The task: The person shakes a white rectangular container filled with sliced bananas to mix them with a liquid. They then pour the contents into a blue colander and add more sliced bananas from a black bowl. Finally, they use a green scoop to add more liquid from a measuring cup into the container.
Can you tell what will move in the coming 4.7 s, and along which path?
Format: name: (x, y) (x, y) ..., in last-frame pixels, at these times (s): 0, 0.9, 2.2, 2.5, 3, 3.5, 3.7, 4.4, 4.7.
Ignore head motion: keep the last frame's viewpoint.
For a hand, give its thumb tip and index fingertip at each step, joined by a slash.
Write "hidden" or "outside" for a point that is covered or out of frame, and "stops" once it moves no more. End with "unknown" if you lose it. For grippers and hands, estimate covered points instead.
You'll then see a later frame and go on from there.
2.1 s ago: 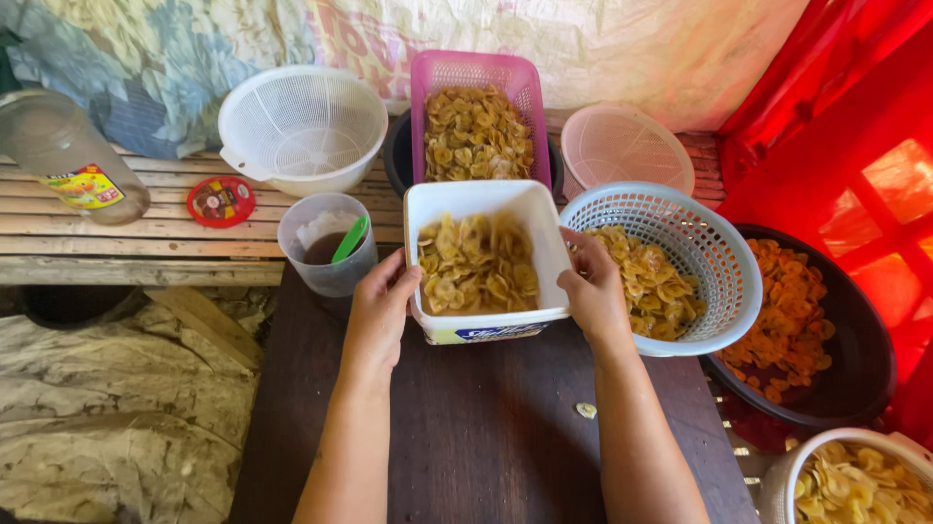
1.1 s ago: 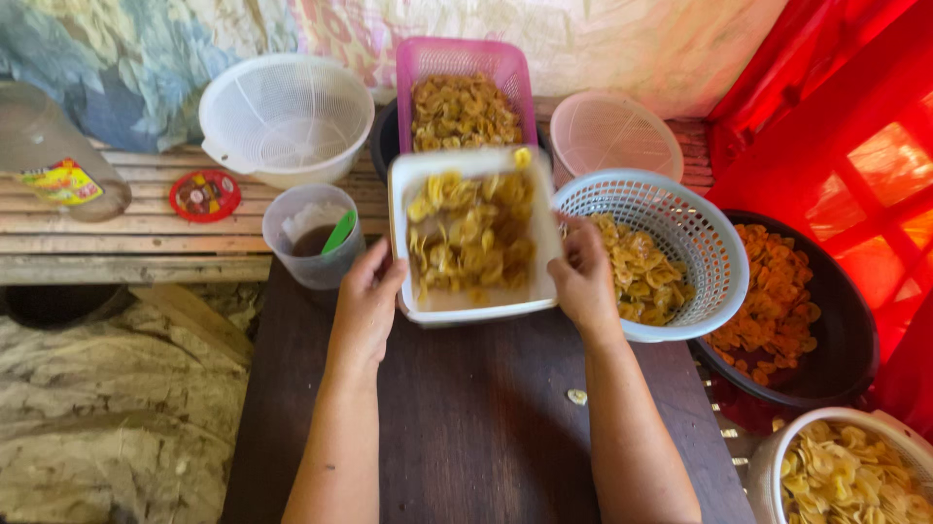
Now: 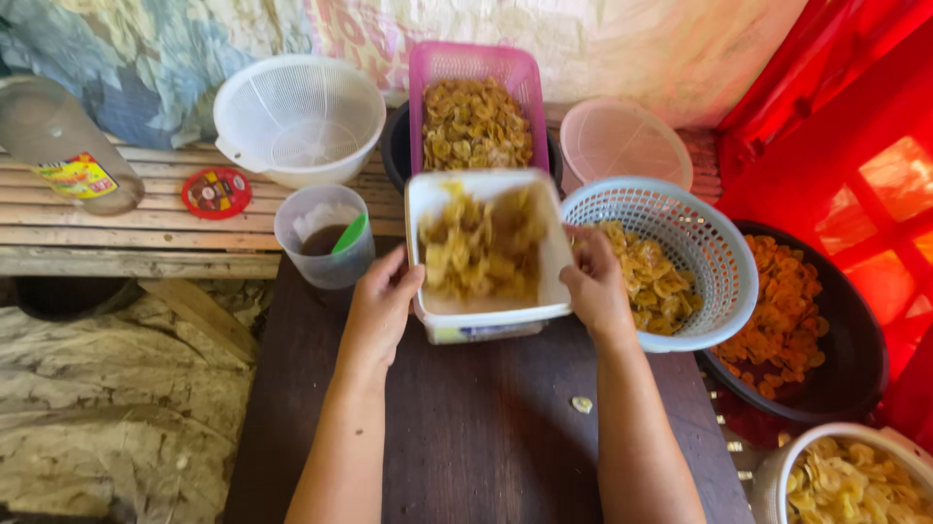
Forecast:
white rectangular tub of banana slices: (485, 252) (491, 239) (485, 254) (490, 258) (488, 245) (497, 224) (494, 227) (484, 251) (488, 256)
right hand: (564, 274)/(563, 230) (569, 268)/(572, 220) (561, 272)/(560, 229) (564, 274)/(563, 228) (565, 270)/(568, 229) (578, 270)/(591, 222) (576, 267)/(588, 216) (561, 273)/(562, 229) (566, 275)/(562, 227)

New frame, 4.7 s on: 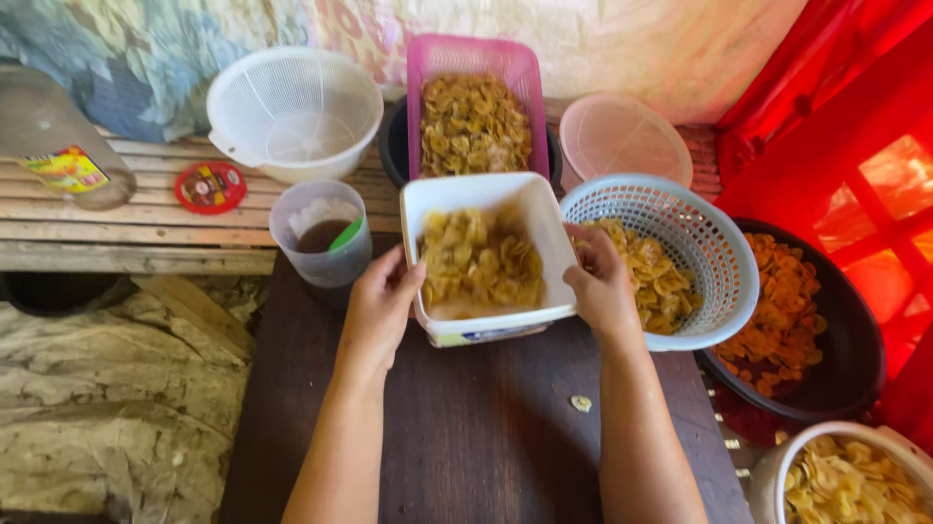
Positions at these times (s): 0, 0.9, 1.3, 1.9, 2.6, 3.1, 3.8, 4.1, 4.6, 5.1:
white rectangular tub of banana slices: (487, 255) (489, 245) (495, 224) (483, 243) (488, 234) (482, 252) (489, 220) (485, 234) (490, 222) (485, 236)
right hand: (565, 274)/(562, 226) (571, 269)/(571, 221) (576, 267)/(589, 217) (561, 273)/(566, 227) (572, 265)/(577, 216) (559, 273)/(560, 225) (567, 265)/(579, 219) (567, 270)/(570, 222) (573, 266)/(589, 218) (564, 265)/(571, 220)

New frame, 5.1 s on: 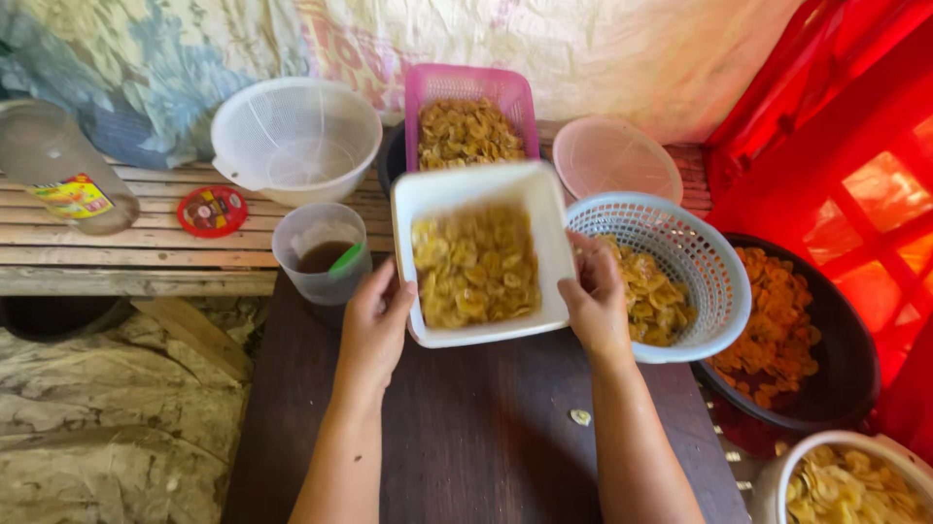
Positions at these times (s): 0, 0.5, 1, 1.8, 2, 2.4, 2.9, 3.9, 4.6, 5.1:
white rectangular tub of banana slices: (484, 253) (478, 280) (479, 268) (486, 241) (482, 250) (483, 254) (492, 238) (483, 269) (489, 232) (485, 255)
right hand: (562, 282)/(568, 237) (553, 295)/(551, 250) (554, 290)/(555, 245) (564, 282)/(579, 235) (562, 282)/(571, 236) (563, 289)/(569, 243) (574, 281)/(588, 234) (558, 289)/(556, 241) (574, 278)/(589, 231) (564, 283)/(567, 236)

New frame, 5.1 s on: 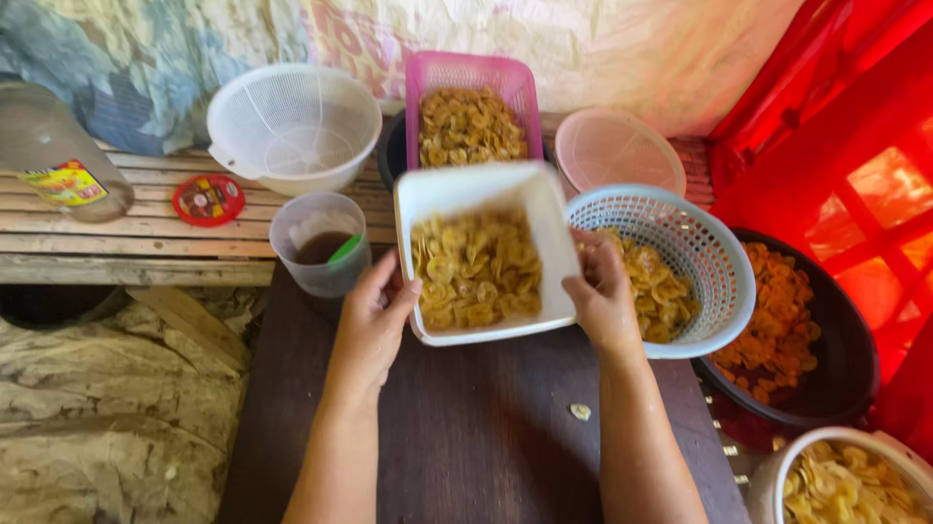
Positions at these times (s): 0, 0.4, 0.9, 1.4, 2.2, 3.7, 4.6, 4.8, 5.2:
right hand: (565, 281)/(568, 234) (567, 283)/(575, 235) (568, 279)/(582, 232) (563, 284)/(567, 235) (554, 288)/(555, 242) (574, 274)/(587, 228) (565, 277)/(579, 231) (564, 278)/(575, 233) (561, 282)/(570, 238)

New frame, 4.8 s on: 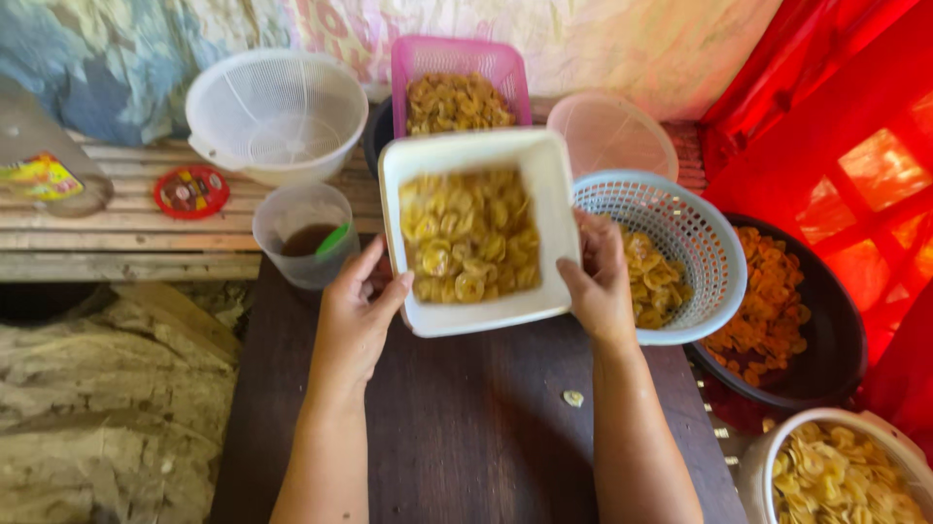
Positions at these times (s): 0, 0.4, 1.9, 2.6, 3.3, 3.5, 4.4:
white rectangular tub of banana slices: (478, 230) (475, 239) (482, 273) (488, 244) (482, 265) (486, 235) (480, 265)
left hand: (412, 281)/(399, 241) (409, 285)/(403, 250) (425, 283)/(423, 257) (419, 283)/(408, 245) (422, 282)/(413, 249) stops
right hand: (557, 269)/(567, 223) (554, 274)/(562, 228) (557, 282)/(555, 241) (571, 274)/(579, 225) (554, 284)/(553, 238) (566, 273)/(578, 227) (551, 287)/(554, 242)

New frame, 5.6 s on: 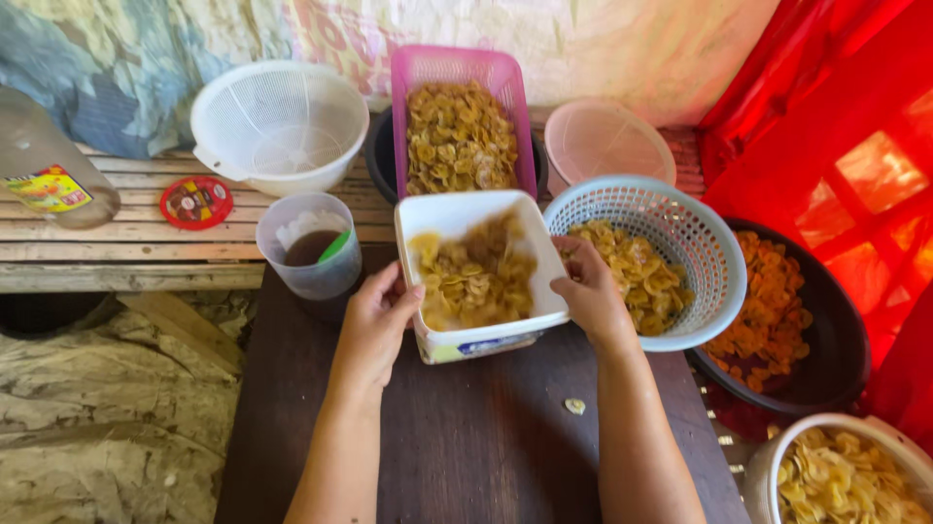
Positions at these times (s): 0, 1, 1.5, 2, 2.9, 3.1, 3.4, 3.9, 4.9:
white rectangular tub of banana slices: (480, 272) (489, 233) (485, 246) (477, 261) (473, 239) (475, 254) (469, 270) (470, 252) (475, 242)
left hand: (425, 284)/(417, 249) (421, 289)/(407, 245) (417, 275)/(408, 239) (416, 280)/(406, 243) (404, 275)/(392, 238) (405, 278)/(397, 248) (402, 274)/(394, 246) (407, 277)/(403, 252) (407, 281)/(398, 250)
right hand: (550, 283)/(547, 237) (569, 271)/(586, 225) (562, 272)/(570, 227) (549, 282)/(551, 232) (555, 272)/(569, 225) (552, 280)/(556, 232) (545, 287)/(543, 239) (548, 280)/(549, 233) (557, 276)/(566, 228)

